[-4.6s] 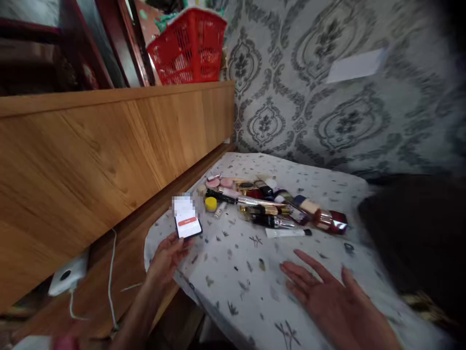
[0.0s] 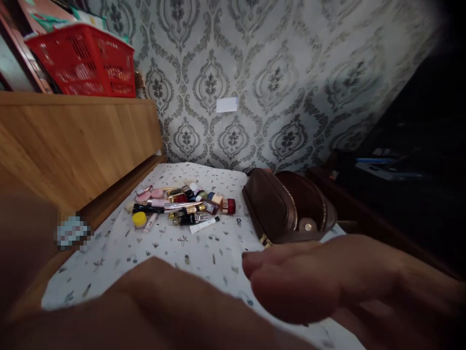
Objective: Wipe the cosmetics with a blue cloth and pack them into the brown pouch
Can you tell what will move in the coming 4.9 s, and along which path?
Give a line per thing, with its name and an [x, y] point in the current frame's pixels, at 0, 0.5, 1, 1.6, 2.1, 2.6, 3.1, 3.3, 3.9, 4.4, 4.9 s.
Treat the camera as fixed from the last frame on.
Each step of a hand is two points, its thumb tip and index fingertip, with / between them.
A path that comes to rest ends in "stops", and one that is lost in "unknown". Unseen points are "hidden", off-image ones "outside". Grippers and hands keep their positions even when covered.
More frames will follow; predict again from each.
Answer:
gold and black cosmetic bottle: [192, 209] [192, 209] [192, 209] [192, 209] [205, 211] [191, 242] [191, 242] [151, 282] hidden hidden hidden

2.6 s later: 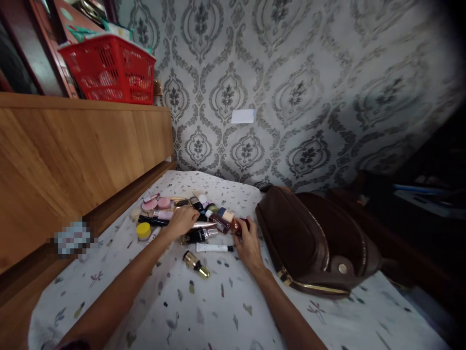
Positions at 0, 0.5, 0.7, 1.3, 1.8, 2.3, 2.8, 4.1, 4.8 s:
red jar with rose-gold lid: [240, 227] [242, 226] [242, 226] [242, 226] [242, 226] [242, 226] [242, 226] [244, 226] [225, 248]
blue cloth: hidden hidden hidden hidden hidden [182, 199] [165, 193] [201, 214] [163, 213]
gold and black cosmetic bottle: [196, 263] [196, 263] [148, 306] hidden hidden hidden hidden hidden hidden
left hand: [199, 214]/[198, 219] [200, 205]/[200, 205] [194, 206]/[197, 207] [206, 216]/[205, 210] [198, 206]/[198, 200] [173, 194]/[172, 194] [161, 187]/[164, 188] [209, 228]/[213, 229] [165, 214]/[166, 215]
right hand: [237, 234]/[235, 219] [199, 275]/[191, 261] [135, 340]/[137, 330] [225, 232]/[215, 219] [224, 230]/[216, 218] [221, 225]/[212, 216] [203, 207]/[201, 193] [237, 228]/[246, 217] [217, 254]/[226, 238]

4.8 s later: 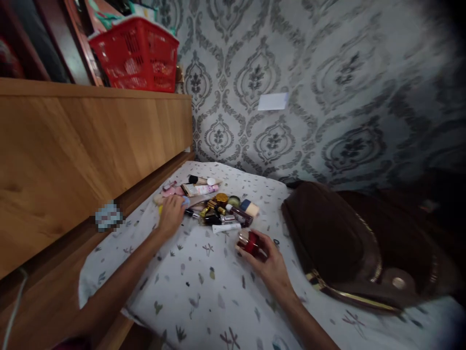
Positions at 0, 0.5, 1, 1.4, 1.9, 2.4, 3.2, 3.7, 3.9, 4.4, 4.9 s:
red jar with rose-gold lid: [248, 242] [243, 252] [245, 255] [253, 255] [270, 253] [260, 258] [244, 259] [253, 247] [256, 248] [245, 254] [246, 251]
blue cloth: [185, 202] [234, 236] [232, 236] [241, 242] [249, 245] [239, 243] [234, 242] [229, 248] [232, 256] [230, 251] [227, 249]
left hand: [187, 203]/[188, 205] [244, 245]/[243, 233] [243, 247]/[244, 233] [241, 249]/[250, 240] [247, 253]/[253, 244] [242, 247]/[244, 234] [236, 234]/[239, 239] [236, 236]/[235, 245] [242, 251]/[229, 259] [237, 245]/[228, 251] [239, 260]/[243, 233]
right hand: [240, 248]/[249, 232] [239, 258]/[245, 238] [240, 261]/[242, 237] [240, 261]/[248, 239] [259, 252]/[257, 244] [243, 270]/[252, 245] [233, 271]/[239, 241] [242, 253]/[251, 236] [243, 254]/[253, 235] [240, 261]/[241, 237] [240, 260]/[245, 234]

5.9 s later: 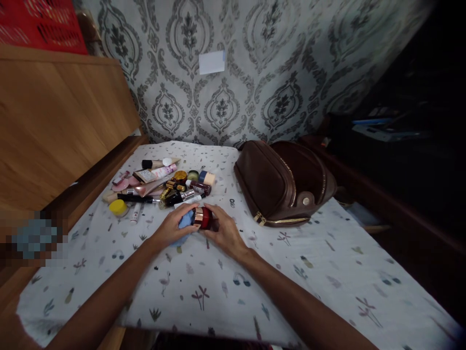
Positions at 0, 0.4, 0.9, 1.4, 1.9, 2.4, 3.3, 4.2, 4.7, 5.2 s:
red jar with rose-gold lid: [202, 218] [200, 220] [204, 222] [207, 218] [205, 220] [207, 216] [209, 213] [209, 212] [212, 210] [213, 208]
blue cloth: [186, 222] [184, 220] [188, 224] [185, 226] [187, 224] [188, 224] [194, 225] [198, 222] stops
left hand: [198, 226]/[200, 205] [197, 228]/[194, 203] [191, 216]/[192, 208] [191, 215]/[197, 214] [190, 218]/[197, 215] [188, 221]/[198, 221] [195, 224]/[203, 221] [198, 225]/[207, 220] [200, 230]/[212, 225] [199, 224]/[207, 218]
right hand: [200, 228]/[201, 205] [195, 233]/[199, 209] [198, 233]/[197, 206] [202, 222]/[206, 209] [202, 222]/[201, 206] [209, 212]/[209, 204] [210, 210]/[211, 203] [212, 207]/[213, 204] [212, 207]/[216, 205] [209, 211]/[215, 202]

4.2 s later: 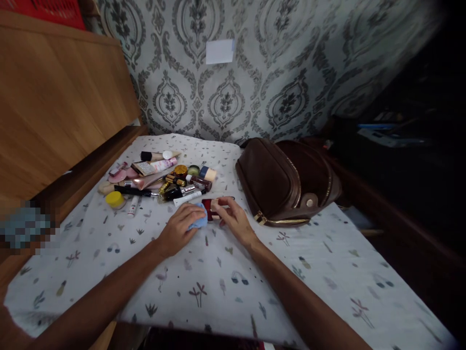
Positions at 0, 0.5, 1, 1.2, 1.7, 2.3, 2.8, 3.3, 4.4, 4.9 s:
red jar with rose-gold lid: [210, 209] [213, 207] [215, 205] [209, 209] [214, 207] [211, 214] [207, 212] [210, 210] [214, 212] [324, 168]
blue cloth: [199, 219] [203, 220] [199, 220] [198, 223] [198, 222] [187, 220] [186, 218] [185, 220] [187, 221] [257, 185]
left hand: [199, 222]/[208, 217] [201, 227]/[213, 222] [199, 221]/[209, 215] [199, 221]/[208, 216] [199, 221]/[206, 215] [191, 215]/[193, 207] [190, 213]/[193, 205] [190, 211]/[192, 203] [197, 208]/[193, 200] [266, 185]/[268, 179]
right hand: [214, 204]/[215, 201] [214, 204]/[217, 202] [211, 208]/[217, 198] [208, 209]/[212, 203] [221, 197]/[217, 210] [217, 200]/[207, 211] [210, 207]/[206, 205] [207, 215]/[212, 198] [212, 218]/[214, 204] [323, 178]/[328, 156]

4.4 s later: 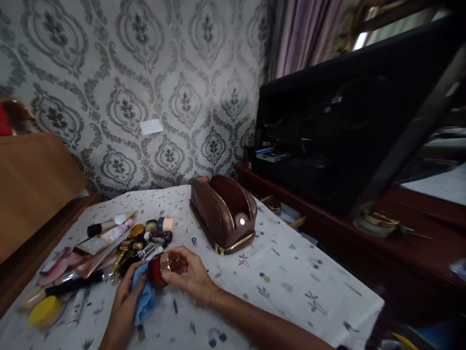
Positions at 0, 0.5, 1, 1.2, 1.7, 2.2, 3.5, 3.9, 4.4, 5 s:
red jar with rose-gold lid: [165, 268] [218, 204] [244, 194] [240, 196] hidden hidden hidden hidden hidden hidden
blue cloth: [143, 293] [198, 225] [197, 197] [183, 211] hidden hidden [179, 245] [161, 262] [163, 264] [163, 266]
brown leather pouch: [223, 214] [223, 214] [226, 216] [217, 224] [215, 225] [215, 225] hidden [220, 217] stops
left hand: [150, 271]/[149, 262] [203, 222]/[205, 216] [195, 199]/[203, 194] [181, 210]/[189, 204] [181, 213]/[187, 206] [181, 214]/[188, 207] [175, 242]/[180, 228] [156, 263]/[162, 258] stops
right hand: [162, 277]/[165, 259] [217, 212]/[219, 194] [236, 194]/[242, 194] [234, 195]/[238, 195] [198, 205]/[201, 200] [196, 207]/[200, 202] unknown

